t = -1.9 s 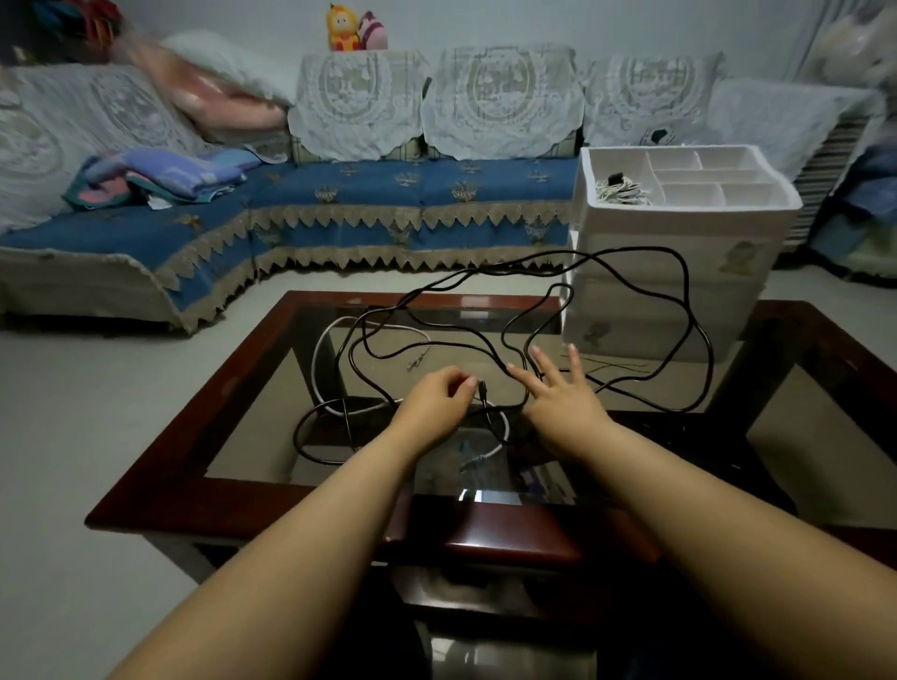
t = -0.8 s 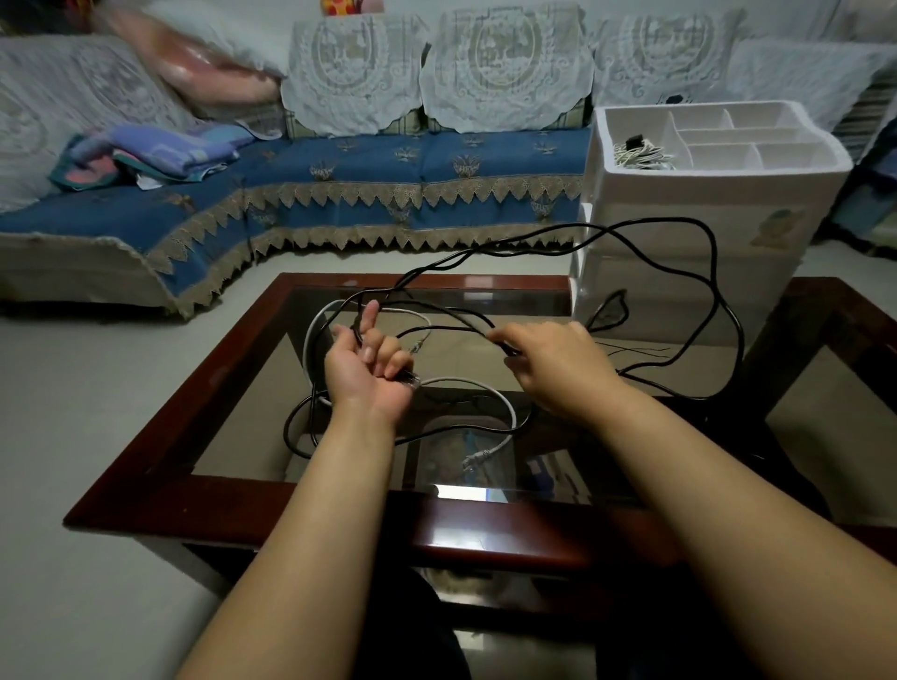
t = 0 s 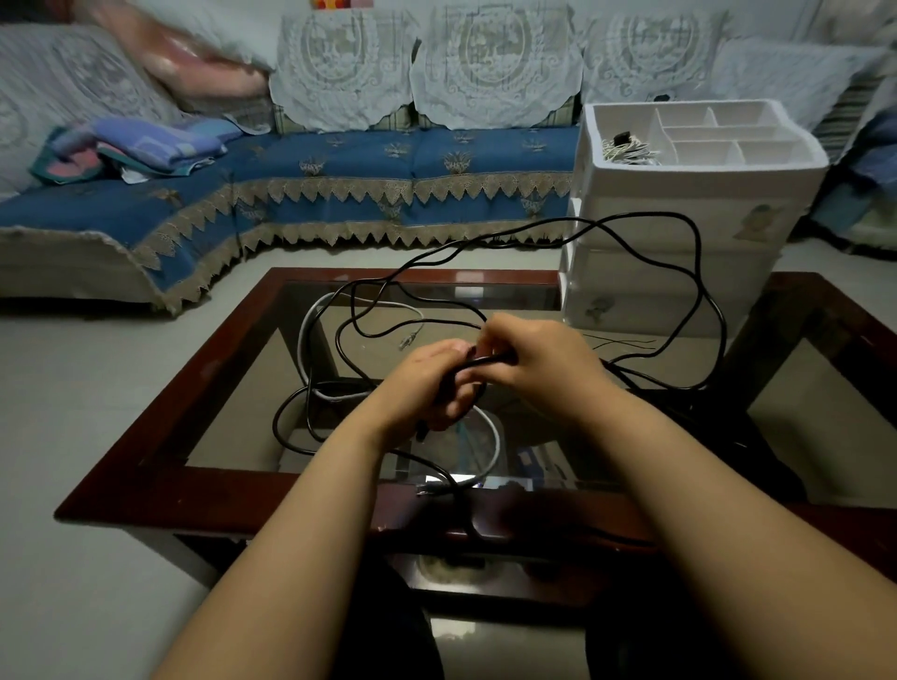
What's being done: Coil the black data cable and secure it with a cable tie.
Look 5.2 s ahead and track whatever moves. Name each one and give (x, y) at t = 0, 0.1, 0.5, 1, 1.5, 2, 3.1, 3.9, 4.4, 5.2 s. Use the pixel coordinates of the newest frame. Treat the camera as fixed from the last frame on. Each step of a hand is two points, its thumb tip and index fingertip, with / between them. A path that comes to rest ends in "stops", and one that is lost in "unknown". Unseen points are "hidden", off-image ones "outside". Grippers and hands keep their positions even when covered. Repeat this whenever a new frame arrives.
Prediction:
black data cable: (474, 363) (472, 362) (467, 349) (474, 352) (453, 326) (436, 376) (468, 337) (511, 352) (449, 334) (469, 315)
left hand: (469, 342)/(472, 372) (471, 342)/(471, 379) (448, 325)/(442, 383) (459, 322)/(474, 374) (391, 313)/(440, 303) (392, 306)/(430, 291) (515, 340)/(488, 363) (459, 311)/(523, 344) (366, 305)/(423, 294) (493, 315)/(486, 278)
right hand: (456, 373)/(478, 350) (472, 370)/(484, 353) (485, 347)/(476, 356) (484, 347)/(486, 364) (501, 341)/(492, 315) (500, 394)/(465, 377) (514, 372)/(494, 328) (548, 312)/(545, 336) (511, 353)/(509, 326) (494, 440)/(467, 424)

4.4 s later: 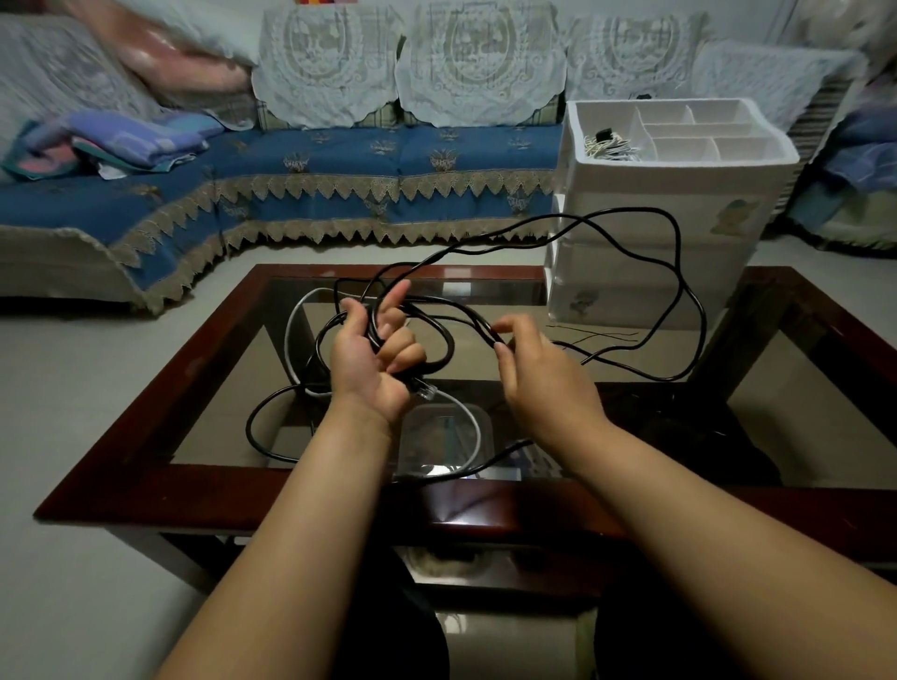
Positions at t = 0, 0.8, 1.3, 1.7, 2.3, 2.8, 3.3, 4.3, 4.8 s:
black data cable: (435, 325) (453, 304) (468, 302) (482, 331) (429, 329) (400, 320) (381, 301) (467, 447) (484, 515)
left hand: (351, 297)/(408, 286) (477, 304)/(470, 270) (507, 326)/(495, 285) (519, 341)/(511, 342) (455, 315)/(445, 351) (358, 281)/(363, 332) (323, 279)/(340, 331) (454, 358)/(437, 408) (504, 415)/(473, 465)
right hand: (495, 343)/(493, 317) (479, 429)/(452, 414) (499, 395)/(493, 377) (497, 403)/(487, 359) (459, 299)/(479, 213) (438, 333)/(446, 267) (432, 252)/(451, 247) (553, 437)/(549, 479) (495, 396)/(485, 401)

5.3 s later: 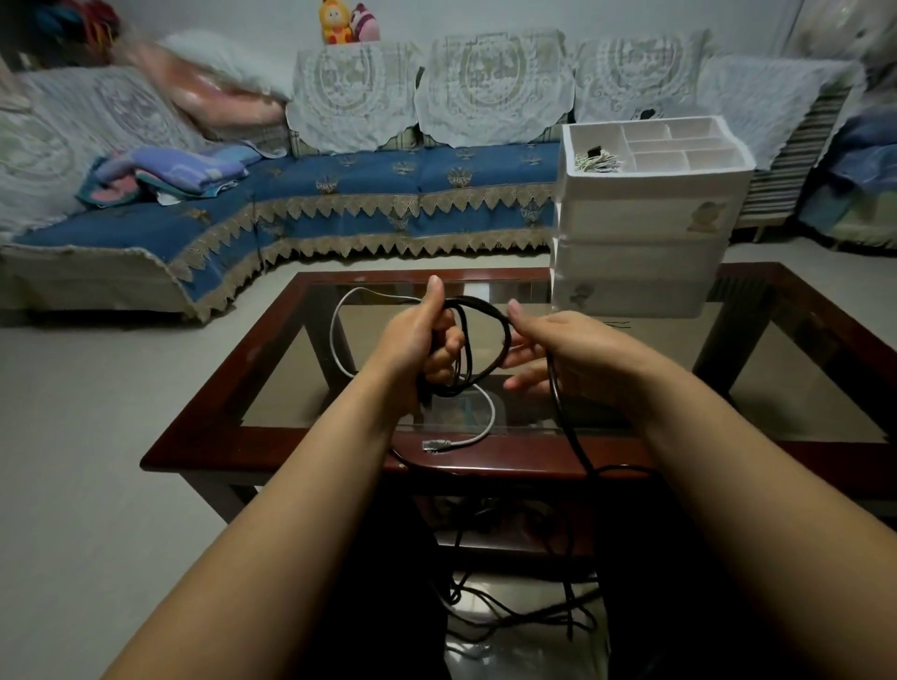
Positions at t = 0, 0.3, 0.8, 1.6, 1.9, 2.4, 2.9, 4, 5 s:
black data cable: (468, 351) (478, 345) (487, 354) (484, 342) (478, 347) (458, 355) (491, 395) (504, 387) (427, 329)
left hand: (442, 279)/(449, 327) (453, 283)/(457, 312) (453, 295)/(459, 336) (443, 294)/(492, 302) (433, 297)/(478, 304) (449, 280)/(461, 284) (487, 307)/(519, 369) (488, 323)/(499, 360) (368, 301)/(382, 303)
right hand: (507, 296)/(493, 346) (515, 310)/(486, 327) (516, 296)/(496, 330) (517, 338)/(512, 310) (494, 381)/(487, 346) (516, 408)/(481, 384) (480, 367)/(496, 351) (516, 328)/(494, 374) (497, 420)/(496, 408)

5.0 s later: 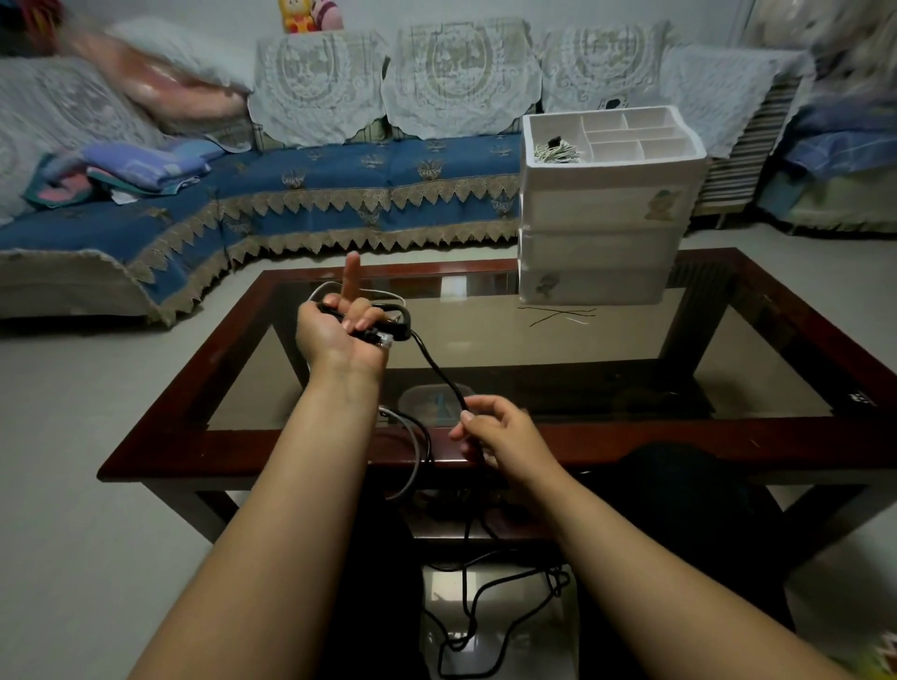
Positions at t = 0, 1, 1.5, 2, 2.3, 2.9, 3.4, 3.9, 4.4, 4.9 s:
black data cable: (385, 325) (435, 387) (443, 368) (437, 378) (446, 381) (379, 336) (347, 350) (383, 338) (416, 390) (458, 406)
left hand: (324, 300)/(336, 301) (418, 309)/(432, 379) (407, 298)/(429, 342) (432, 326)/(438, 356) (414, 320)/(433, 362) (318, 310)/(359, 301) (287, 330)/(317, 323) (377, 303)/(387, 322) (436, 336)/(438, 371) (426, 324)/(441, 385)
right hand: (460, 414)/(458, 402) (421, 357)/(451, 339) (437, 334)/(425, 343) (441, 325)/(438, 351) (444, 332)/(460, 355) (449, 354)/(444, 361) (432, 407)/(433, 437) (454, 424)/(448, 414) (419, 376)/(435, 363) (435, 346)/(477, 351)

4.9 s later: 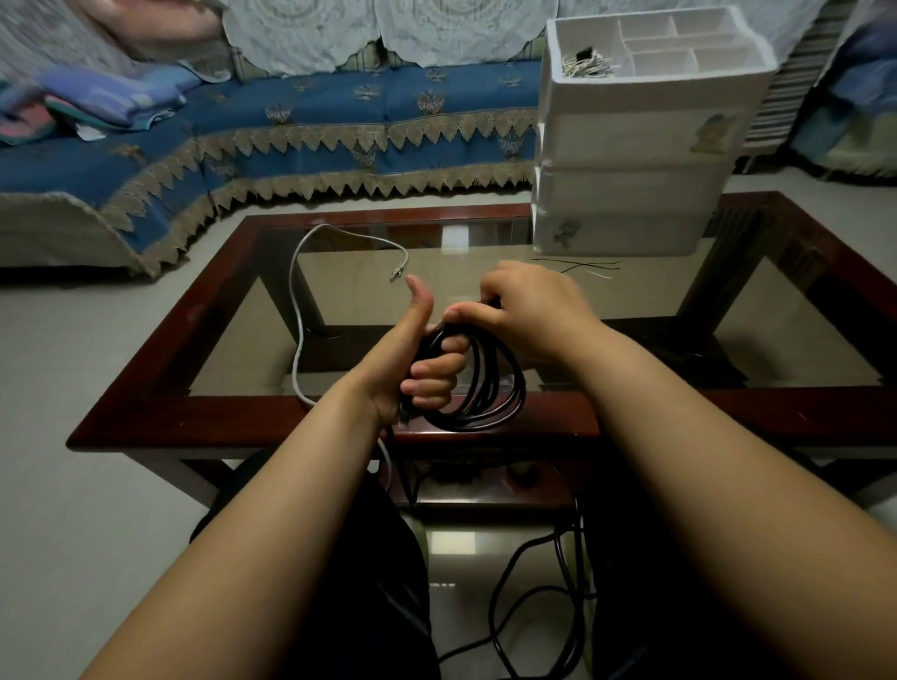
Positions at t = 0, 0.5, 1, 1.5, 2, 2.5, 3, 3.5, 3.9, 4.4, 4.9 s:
black data cable: (469, 376) (455, 346) (455, 342) (362, 302) (366, 310) (431, 365) (464, 388) (454, 339) (457, 345) (433, 313) (373, 302)
left hand: (432, 277)/(450, 352) (408, 271)/(424, 326) (423, 280)/(454, 316) (291, 276)/(336, 264) (322, 263)/(353, 296) (435, 299)/(454, 339) (479, 321)/(460, 359) (448, 296)/(418, 322) (464, 307)/(422, 332) (379, 257)/(386, 302) (294, 274)/(325, 308)
right hand: (443, 304)/(493, 310) (465, 306)/(451, 333) (462, 276)/(461, 321) (470, 331)/(464, 338) (446, 379)/(434, 373) (412, 377)/(427, 339) (465, 344)/(457, 324) (477, 291)/(459, 329) (471, 282)/(480, 325) (475, 309)/(469, 343) (435, 391)/(430, 356)

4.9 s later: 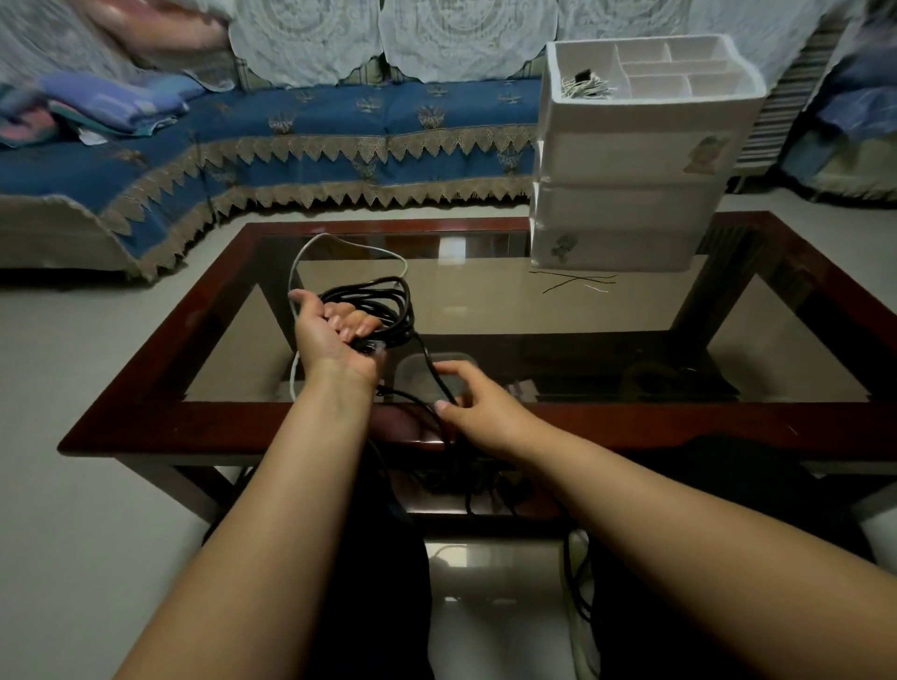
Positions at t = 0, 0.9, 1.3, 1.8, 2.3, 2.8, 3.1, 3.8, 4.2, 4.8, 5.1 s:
black data cable: (376, 311) (377, 313) (434, 337) (470, 398) (456, 361) (411, 308) (386, 298) (408, 309) (463, 316) (474, 337) (481, 368)
left hand: (298, 282)/(329, 316) (344, 257)/(373, 308) (447, 292)/(450, 344) (501, 352)/(465, 388) (429, 293)/(443, 343) (355, 252)/(377, 294) (311, 263)/(338, 295) (338, 257)/(369, 299) (407, 224)/(430, 289) (436, 251)/(431, 317) (478, 317)/(450, 357)
right hand: (435, 400)/(430, 366) (446, 386)/(454, 394) (428, 365)/(449, 351) (475, 369)/(483, 345) (495, 323)/(493, 345) (475, 337)/(466, 328) (463, 365)/(482, 369) (470, 314)/(474, 298) (509, 245)/(474, 295) (507, 320)/(488, 329) (517, 306)/(514, 353)

